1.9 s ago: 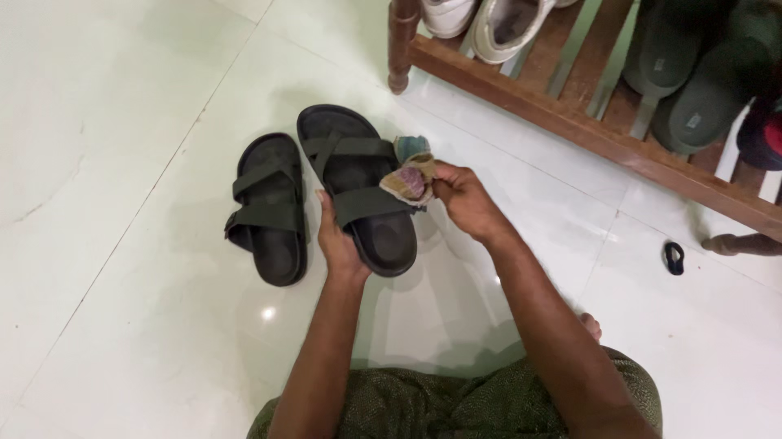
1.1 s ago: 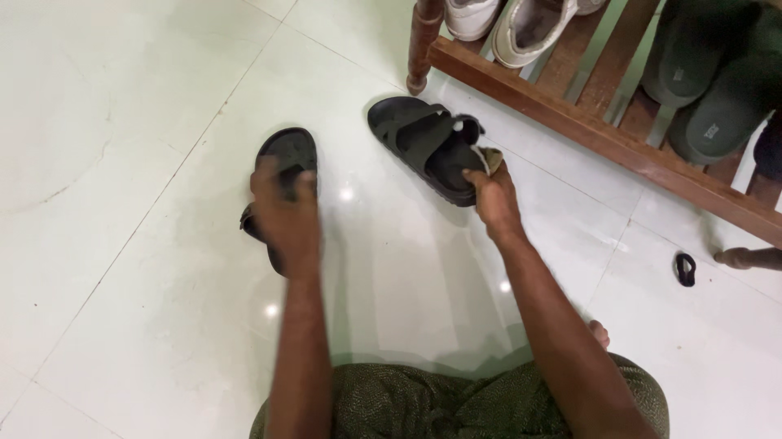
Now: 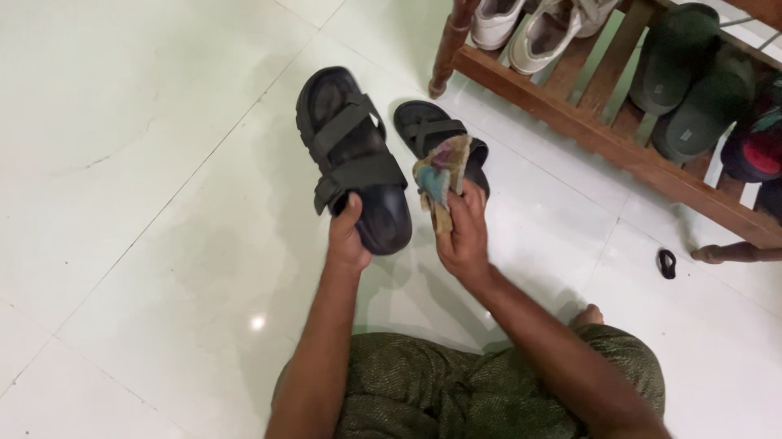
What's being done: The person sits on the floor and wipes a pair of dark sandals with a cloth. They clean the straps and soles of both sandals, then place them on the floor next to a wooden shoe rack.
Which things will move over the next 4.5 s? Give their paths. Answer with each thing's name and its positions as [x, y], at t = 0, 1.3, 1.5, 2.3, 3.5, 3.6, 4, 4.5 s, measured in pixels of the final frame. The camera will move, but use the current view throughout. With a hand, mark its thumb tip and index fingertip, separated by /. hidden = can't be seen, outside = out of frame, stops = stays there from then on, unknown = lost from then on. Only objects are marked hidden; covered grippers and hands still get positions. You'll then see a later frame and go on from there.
dark strapped sandal: [353, 161] [378, 169] [355, 167] [375, 160] [366, 165] [360, 166] [353, 158] [342, 166]
multicolored cleaning cloth: [442, 174] [371, 124] [351, 150] [353, 109] [366, 137] [359, 130] [356, 172] [393, 191]
left hand: [346, 191]/[367, 171] [338, 189]/[383, 168] [336, 183]/[366, 168] [351, 183]/[380, 171] [341, 181]/[363, 168] [340, 182]/[364, 166] [341, 182]/[363, 170] [337, 168]/[337, 164]
right hand: [435, 207]/[432, 182] [340, 189]/[363, 145] [346, 244]/[365, 186] [340, 174]/[353, 132] [335, 174]/[352, 144] [327, 174]/[355, 136] [344, 226]/[354, 168] [378, 200]/[379, 194]

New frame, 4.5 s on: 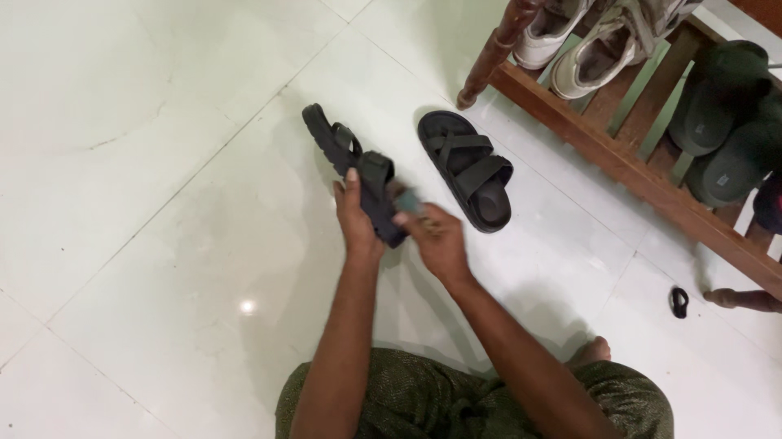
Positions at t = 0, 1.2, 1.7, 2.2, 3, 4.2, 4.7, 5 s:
dark strapped sandal: [358, 174] [395, 199] [397, 180] [359, 173] [357, 169] [363, 179] [352, 170] [341, 165]
multicolored cleaning cloth: [409, 206] [371, 149] [408, 82] [408, 179] [378, 146] [383, 203] [388, 195] [441, 198]
left hand: [350, 175]/[348, 169] [393, 197]/[398, 179] [367, 198]/[387, 186] [323, 186]/[351, 166] [339, 193]/[366, 170] [341, 191]/[360, 178] [330, 186]/[359, 165] [333, 182]/[348, 163]
right hand: [394, 215]/[394, 208] [349, 105]/[379, 95] [416, 82]/[403, 88] [413, 196]/[407, 181] [344, 218]/[374, 170] [364, 280]/[382, 210] [358, 228]/[384, 188] [427, 209]/[427, 182]

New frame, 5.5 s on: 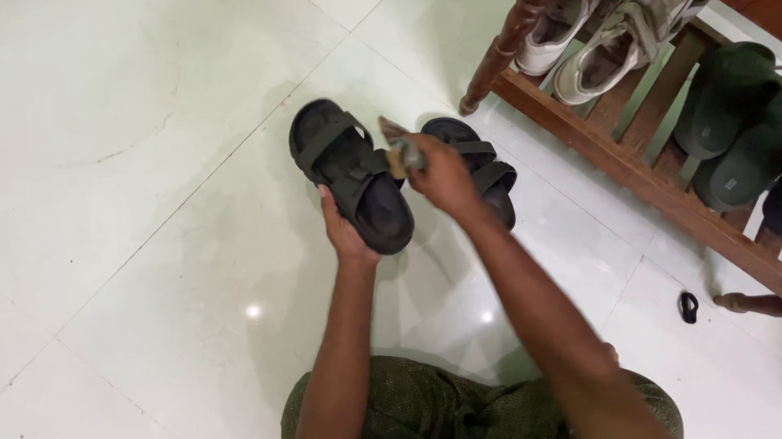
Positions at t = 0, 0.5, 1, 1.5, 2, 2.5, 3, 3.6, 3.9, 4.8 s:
dark strapped sandal: [351, 176] [355, 176] [396, 184] [388, 190] [397, 190] [398, 207] [381, 201] [393, 209] [378, 199] [374, 195]
multicolored cleaning cloth: [401, 151] [397, 184] [451, 120] [362, 166] [422, 98] [403, 112] [410, 207] [389, 86] [401, 192] [467, 196]
left hand: [322, 191]/[356, 165] [324, 196]/[350, 177] [393, 213]/[382, 175] [386, 208]/[375, 186] [399, 211]/[386, 181] [370, 196]/[400, 191] [358, 198]/[383, 185] [373, 207]/[400, 199] [351, 194]/[371, 180] [378, 217]/[360, 189]
right hand: [409, 166]/[399, 137] [389, 218]/[393, 184] [443, 135]/[453, 102] [375, 205]/[347, 154] [419, 103]/[410, 70] [409, 129]/[401, 88] [426, 225]/[408, 186] [403, 110]/[389, 61] [424, 218]/[400, 177] [461, 183]/[454, 195]

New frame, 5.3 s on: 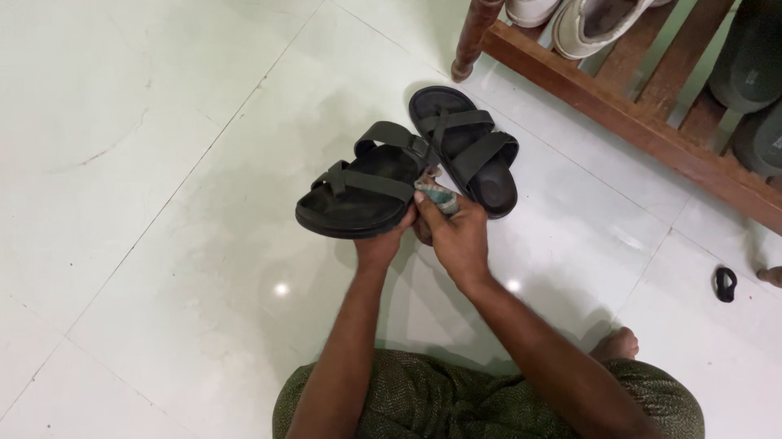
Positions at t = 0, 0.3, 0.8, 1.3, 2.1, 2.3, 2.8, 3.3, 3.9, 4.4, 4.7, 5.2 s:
dark strapped sandal: [364, 185] [387, 177] [379, 176] [377, 187] [389, 188] [405, 205] [392, 185] [394, 191] [380, 186] [378, 186] [380, 182] [375, 188]
multicolored cleaning cloth: [434, 201] [455, 194] [436, 193] [414, 216] [377, 225] [358, 157] [368, 197] [378, 144] [367, 166] [359, 145] [412, 84] [336, 183]
left hand: [417, 203]/[397, 184] [429, 222]/[381, 169] [394, 195]/[356, 168] [408, 216]/[337, 161] [431, 230]/[384, 177] [447, 245]/[404, 175] [379, 201]/[380, 167] [368, 195]/[387, 175] [388, 218]/[386, 166] [380, 210]/[382, 168] [375, 215]/[378, 169] [374, 208]/[375, 168]
right hand: [421, 195]/[419, 217] [444, 180]/[441, 199] [425, 209]/[434, 178] [409, 237]/[410, 210] [380, 248]/[370, 217] [383, 179]/[355, 136] [399, 216]/[363, 201] [409, 166]/[368, 145] [390, 182]/[378, 166] [386, 188]/[350, 156] [428, 98]/[415, 69] [365, 190]/[336, 180]

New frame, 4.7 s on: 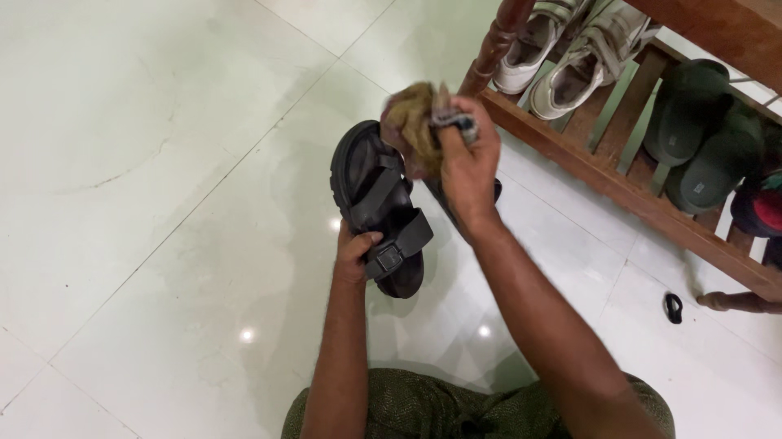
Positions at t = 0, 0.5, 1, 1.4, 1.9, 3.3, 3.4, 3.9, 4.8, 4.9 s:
multicolored cleaning cloth: [420, 127] [349, 204] [359, 150] [394, 181] [388, 193] [366, 143] [364, 149] [373, 133] [375, 156] [378, 165]
left hand: [375, 238]/[377, 199] [370, 234]/[371, 200] [366, 233]/[374, 195] [350, 226]/[356, 194] [359, 227]/[375, 191] [382, 228]/[390, 201] [375, 225]/[380, 198] [373, 235]/[381, 198] [366, 238]/[371, 199] [367, 238]/[373, 201]
right hand: [432, 138]/[424, 115] [373, 212]/[349, 201] [387, 163]/[355, 137] [403, 214]/[394, 194] [374, 240]/[389, 173] [353, 173]/[365, 141] [353, 189]/[356, 169] [378, 152]/[381, 120] [388, 192]/[381, 149] [390, 196]/[383, 156]

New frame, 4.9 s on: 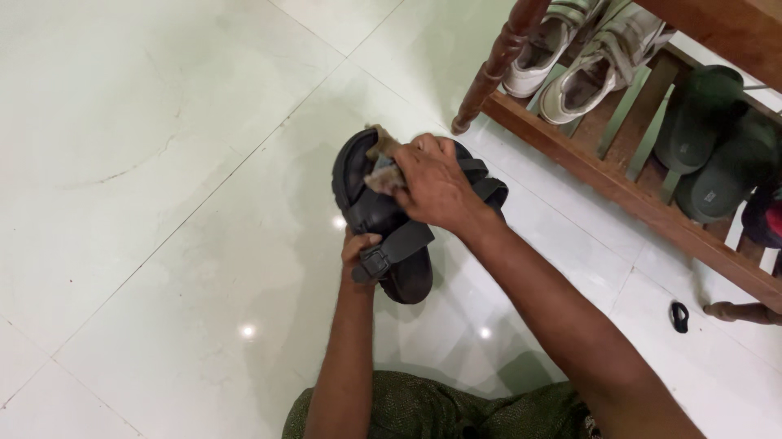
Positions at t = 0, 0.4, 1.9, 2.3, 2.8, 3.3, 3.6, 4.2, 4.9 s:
dark strapped sandal: [384, 216] [397, 216] [403, 210] [416, 214] [410, 214] [364, 188] [428, 207] [409, 194] [375, 188]
multicolored cleaning cloth: [384, 163] [419, 162] [438, 192] [453, 191] [440, 193] [411, 206] [465, 195] [450, 211] [414, 219]
left hand: [371, 237]/[377, 201] [386, 234]/[397, 204] [376, 209]/[402, 199] [387, 211]/[411, 204] [379, 207]/[411, 198] [336, 196]/[364, 174] [398, 208]/[419, 196] [387, 202]/[405, 188] [350, 206]/[375, 198]
right hand: [395, 195]/[388, 154] [413, 162]/[412, 139] [419, 239]/[409, 204] [428, 226]/[420, 199] [426, 223]/[424, 199] [408, 257]/[401, 234] [416, 248]/[418, 210] [404, 264]/[421, 211] [391, 295]/[399, 226]

